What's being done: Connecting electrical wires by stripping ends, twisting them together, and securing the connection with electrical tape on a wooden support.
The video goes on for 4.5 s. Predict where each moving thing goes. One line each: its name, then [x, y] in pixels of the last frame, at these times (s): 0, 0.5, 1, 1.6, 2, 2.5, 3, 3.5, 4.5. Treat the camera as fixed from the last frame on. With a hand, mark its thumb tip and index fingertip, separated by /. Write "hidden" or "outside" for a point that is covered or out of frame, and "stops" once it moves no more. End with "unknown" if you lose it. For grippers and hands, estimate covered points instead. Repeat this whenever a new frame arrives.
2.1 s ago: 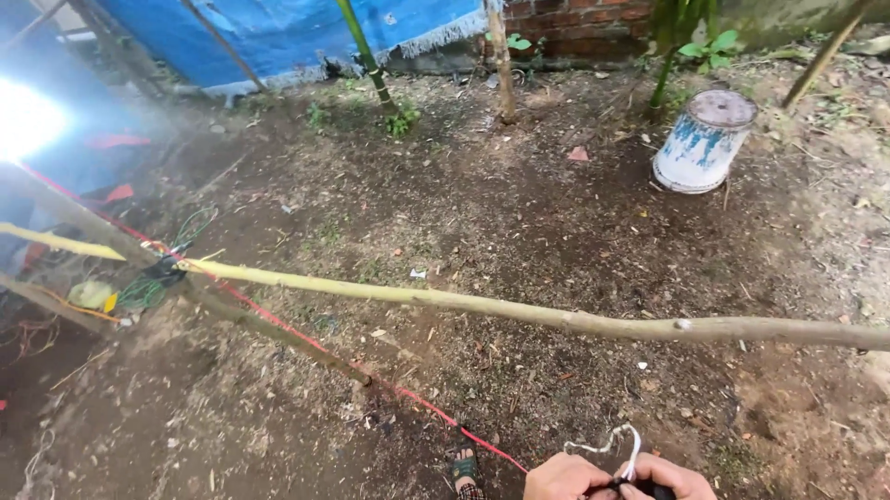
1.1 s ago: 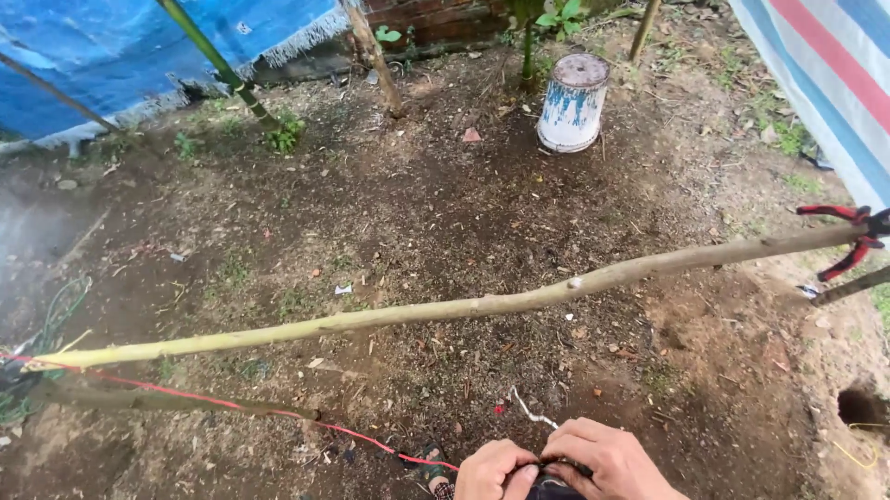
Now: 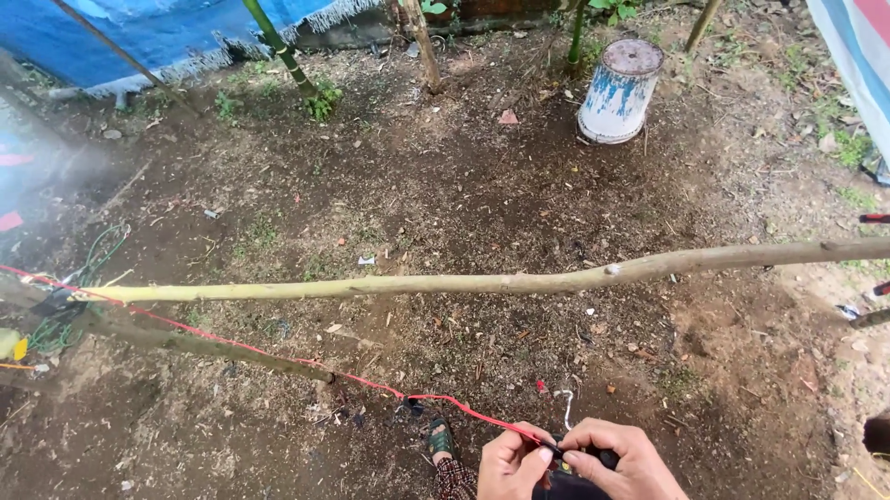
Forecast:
red electrical wire: [306, 367] [306, 365] [316, 349] [316, 348] [318, 356] [321, 350] [321, 357] [320, 352] [320, 361]
short white wire: [567, 410] [560, 404] [554, 405] [548, 406] [552, 426] [550, 439] [548, 452] [553, 460] [569, 409]
right hand: [565, 458]/[561, 455] [559, 448]/[559, 440] [562, 443]/[562, 436] [561, 437]/[562, 439] [560, 437]/[561, 440] [559, 441]/[561, 443] [558, 439]/[560, 449] [557, 440]/[572, 456] [562, 448]/[560, 442]

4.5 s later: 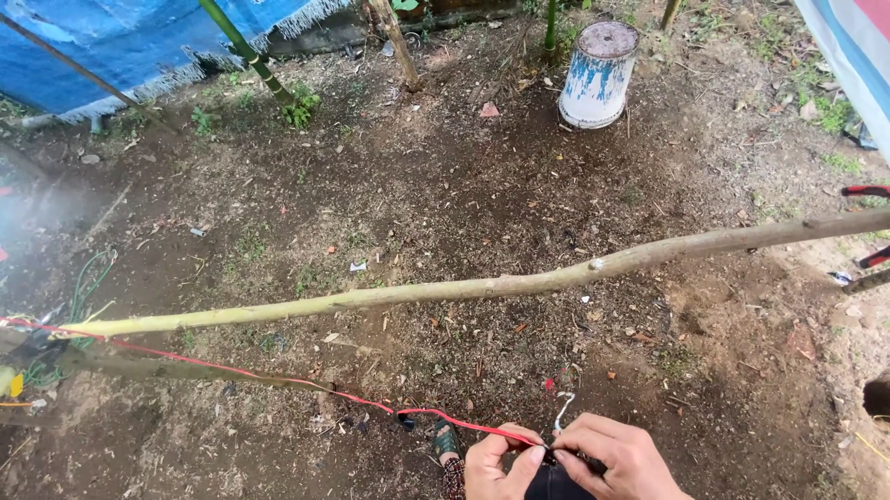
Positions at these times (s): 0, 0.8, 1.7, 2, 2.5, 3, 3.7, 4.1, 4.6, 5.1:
red electrical wire: [306, 383] [304, 391] [309, 386] [300, 393] [280, 409] [284, 407] [294, 401] [292, 412] [296, 396] [301, 393]
short white wire: [562, 411] [552, 486] [556, 461] [558, 453] [581, 408] [589, 395] [577, 401] [589, 401] [596, 387] [592, 394]
black-handled cutting tool: [594, 465] [589, 472] [603, 454] [611, 465] [619, 467] [611, 449] [612, 445] [614, 440] stops
left hand: [538, 446]/[541, 439] [539, 453]/[545, 450] [526, 450]/[534, 449] [549, 468]/[554, 467] [538, 445]/[545, 449] [560, 459]/[564, 463] [565, 460]/[570, 465] [577, 463]/[582, 469] [565, 445]/[570, 446] [574, 456]/[578, 466]
right hand: [557, 452]/[555, 445] [560, 458]/[561, 464] [566, 455]/[579, 473] [572, 474]/[588, 488] [581, 453]/[579, 450] [571, 447]/[562, 445] [574, 442]/[578, 456] [574, 441]/[580, 452] stops

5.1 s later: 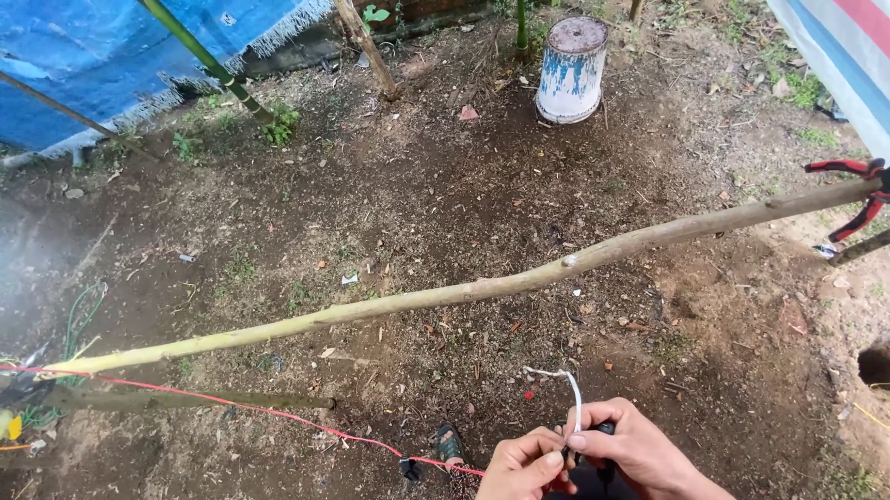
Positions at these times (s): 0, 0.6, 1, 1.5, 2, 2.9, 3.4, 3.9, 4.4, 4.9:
short white wire: [574, 389] [582, 391] [580, 384] [560, 400] [574, 394] [564, 411] [560, 412] [563, 380] [547, 420] [549, 423]
black-handled cutting tool: [605, 433] [603, 432] [599, 435] [594, 439] [595, 434] [598, 435] [597, 437] [600, 449] [604, 462] [599, 456]
left hand: [562, 453]/[567, 462] [562, 445]/[558, 444] [555, 441]/[552, 453] [551, 459]/[559, 467] [548, 454]/[546, 452] [550, 458]/[560, 466] [547, 457]/[554, 465] [552, 471]/[551, 471] [540, 462]/[541, 464] [540, 467]/[545, 461]
right hand: [564, 442]/[570, 448] [561, 439]/[581, 447] [558, 443]/[571, 451] [557, 451]/[568, 461] [555, 438]/[573, 449] [556, 433]/[568, 461] [555, 434]/[576, 459] [562, 446]/[554, 429] [565, 470]/[560, 464] [557, 460]/[564, 463]

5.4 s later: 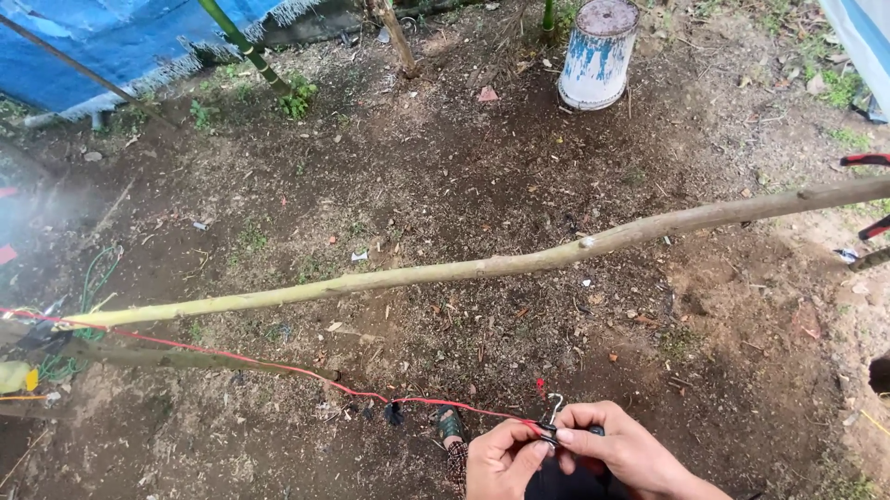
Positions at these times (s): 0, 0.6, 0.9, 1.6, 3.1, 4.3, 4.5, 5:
red electrical wire: [292, 368] [293, 365] [296, 359] [288, 390] [304, 334] [310, 339] stops
short white wire: [556, 406] [546, 434] [563, 403] hidden [549, 448] [599, 386] [597, 400] [590, 395]
black-handled cutting tool: [595, 433] [595, 431] [593, 443] [583, 414] [598, 447] [640, 423] [648, 419] [646, 419]
left hand: [546, 443]/[547, 437] [536, 429]/[533, 420] [534, 425]/[527, 415] [533, 408]/[536, 405] [542, 434]/[539, 402] [545, 428]/[547, 428] stops
right hand: [553, 435]/[563, 453] [552, 435]/[554, 435] [558, 431]/[557, 425] [544, 425]/[551, 432] [559, 435]/[559, 431] stops

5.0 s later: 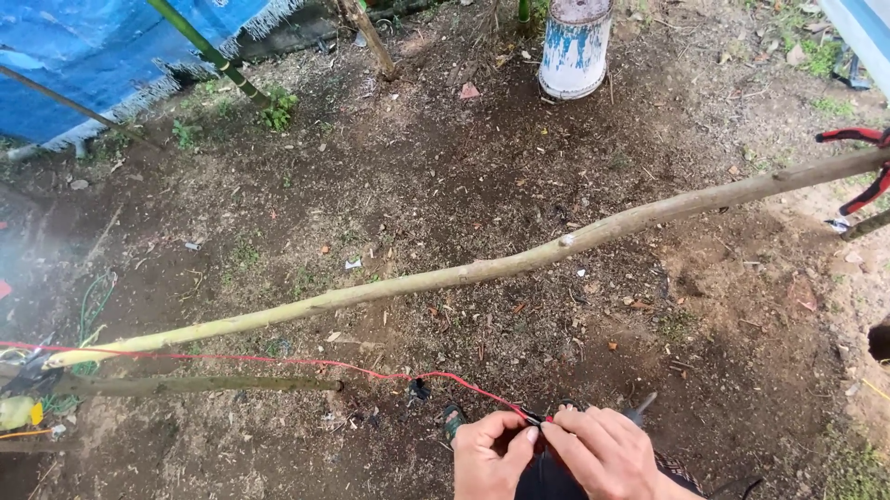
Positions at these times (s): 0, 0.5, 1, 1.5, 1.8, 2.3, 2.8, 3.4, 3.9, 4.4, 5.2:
red electrical wire: [292, 362] [293, 362] [292, 369] [296, 353] [295, 364] [294, 365] [297, 346] [300, 343] [299, 352] [300, 352] [300, 362]
short white wire: [579, 395] [572, 390] [569, 392] [566, 393] [564, 394] [578, 384] [592, 373] [599, 373] [595, 377] [591, 381] [574, 448]
black-handled cutting tool: [636, 415] [632, 417] hidden hidden hidden [580, 432] [577, 435] [570, 439] [574, 428] [575, 429] [576, 413]
left hand: [533, 428]/[539, 429] [525, 432]/[531, 438] [531, 426]/[530, 435] [524, 424]/[533, 441] [523, 426]/[533, 444] [519, 427]/[532, 441] [518, 426]/[529, 431] [525, 430]/[519, 435] [523, 434]/[525, 434] [529, 435]/[531, 435] [531, 431]/[533, 437]
right hand: [559, 445]/[550, 428] [558, 448]/[547, 429] [543, 446]/[541, 430] [540, 440]/[554, 462] [539, 437]/[551, 459] [538, 439]/[555, 451] [537, 431]/[555, 440] [540, 423]/[546, 424] [533, 430]/[554, 440] [534, 434]/[553, 441] [536, 425]/[553, 443]

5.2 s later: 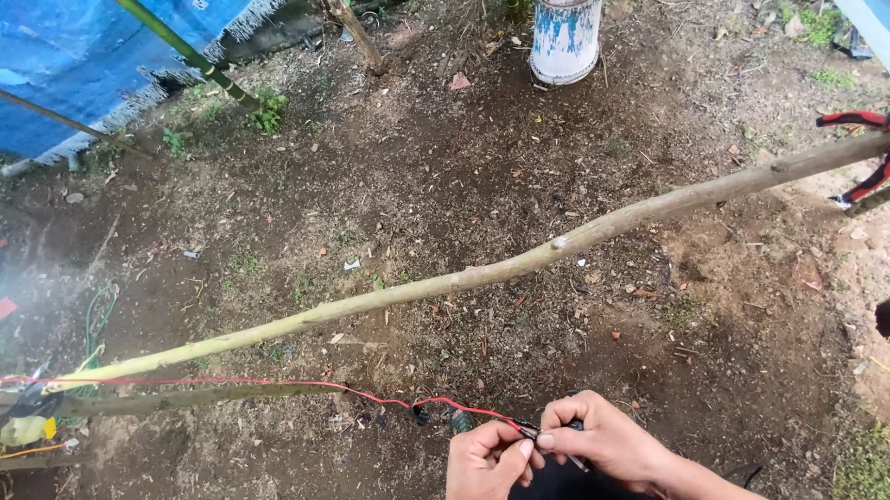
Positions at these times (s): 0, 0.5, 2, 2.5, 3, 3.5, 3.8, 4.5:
red electrical wire: [292, 383] [292, 366] [279, 395] [280, 389] [282, 399] [279, 394] [282, 401] [284, 382]
short white wire: [573, 461] [585, 382] hidden [543, 454] [560, 358] [546, 386] [550, 408] [518, 351]
left hand: [530, 442]/[532, 448] [528, 437]/[531, 442] [516, 429]/[519, 440] [524, 441]/[531, 449] [521, 426]/[525, 424] [532, 453]/[534, 447] [543, 456]/[551, 459] [535, 423]/[532, 429]
right hand: [533, 439]/[552, 456] [533, 437]/[552, 452] [535, 433]/[542, 438] [540, 426]/[549, 435] [537, 429]/[536, 424] [550, 428]/[541, 431] [554, 427]/[548, 432] [540, 424]/[535, 423]

